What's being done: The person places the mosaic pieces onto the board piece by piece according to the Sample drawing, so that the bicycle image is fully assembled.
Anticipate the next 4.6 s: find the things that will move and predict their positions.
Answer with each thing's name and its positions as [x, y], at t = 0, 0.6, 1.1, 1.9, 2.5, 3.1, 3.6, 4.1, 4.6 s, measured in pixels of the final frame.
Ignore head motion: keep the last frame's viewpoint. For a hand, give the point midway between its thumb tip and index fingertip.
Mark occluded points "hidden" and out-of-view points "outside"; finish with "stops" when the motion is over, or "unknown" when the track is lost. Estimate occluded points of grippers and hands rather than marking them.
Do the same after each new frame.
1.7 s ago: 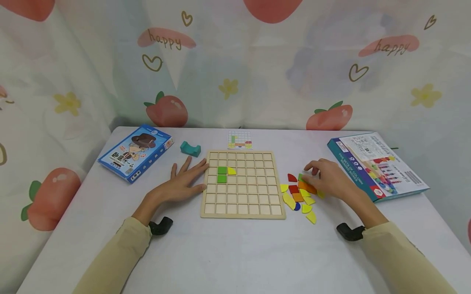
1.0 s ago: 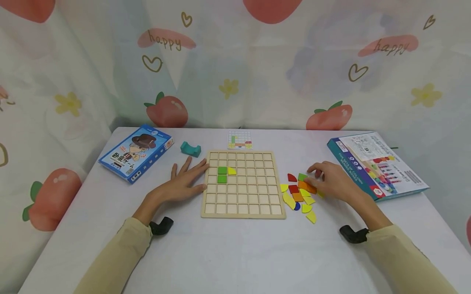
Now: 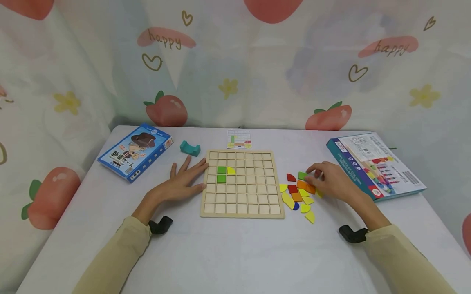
green square tile: [302, 176] [302, 175] [303, 175] [296, 175] [278, 177] [262, 179] [250, 182] [238, 184] [228, 186]
right hand: [313, 177] [313, 179] [313, 179] [306, 179] [289, 181] [274, 182] [261, 184] [249, 187] [239, 189]

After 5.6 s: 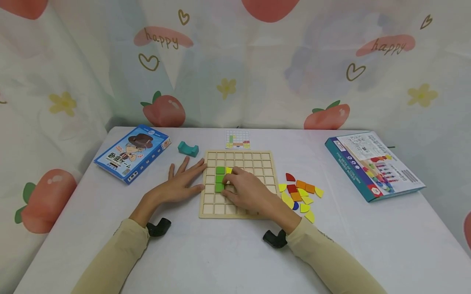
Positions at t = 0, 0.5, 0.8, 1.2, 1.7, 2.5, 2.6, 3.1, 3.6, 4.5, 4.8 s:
right hand: [230, 190] [230, 190] [230, 190] [235, 188] [254, 186] [291, 188] [296, 188] [314, 189] [324, 191] stops

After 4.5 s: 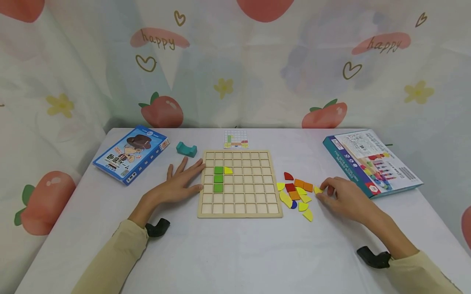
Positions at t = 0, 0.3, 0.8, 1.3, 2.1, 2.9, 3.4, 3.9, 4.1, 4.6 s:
yellow mosaic tile: [317, 190] [317, 192] [316, 192] [317, 194] [317, 195] [295, 192] [277, 193] [260, 194] [255, 194] [242, 194]
right hand: [325, 194] [325, 192] [322, 194] [325, 196] [326, 197] [306, 194] [287, 194] [273, 196] [266, 196] [253, 196]

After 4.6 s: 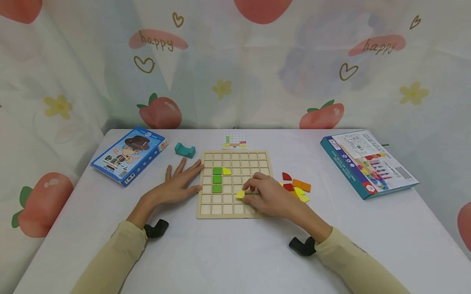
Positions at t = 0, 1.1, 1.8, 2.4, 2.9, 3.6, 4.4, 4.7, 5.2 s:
yellow mosaic tile: [241, 194] [215, 198] [206, 198] stops
right hand: [252, 196] [226, 200] [218, 200] [218, 200] [218, 200] [227, 197] [260, 192] [275, 191] [295, 190]

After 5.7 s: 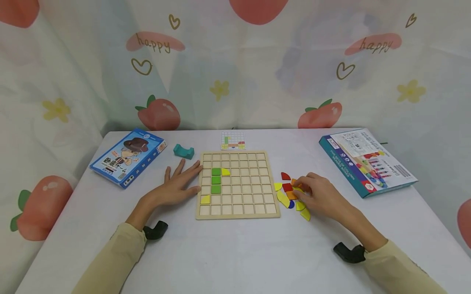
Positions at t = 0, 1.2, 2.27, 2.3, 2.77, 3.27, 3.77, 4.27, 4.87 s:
yellow mosaic tile: hidden [303, 193] [311, 196] [311, 196] [312, 195] stops
right hand: [301, 191] [306, 193] [319, 197] stops

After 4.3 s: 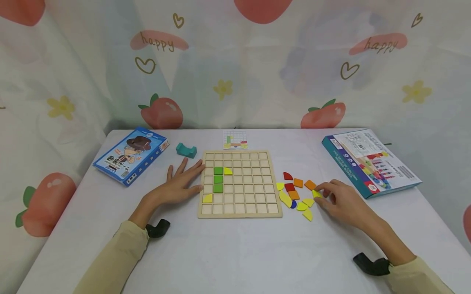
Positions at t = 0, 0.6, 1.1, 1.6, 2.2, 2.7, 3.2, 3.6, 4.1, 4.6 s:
yellow mosaic tile: [316, 194] [316, 192] [297, 191] [276, 191] [254, 193] [241, 193] [232, 194] [224, 196] [218, 197] [217, 197]
right hand: [321, 197] [320, 195] [303, 193] [282, 194] [261, 196] [248, 196] [238, 197] [231, 198] [225, 199] [224, 199]

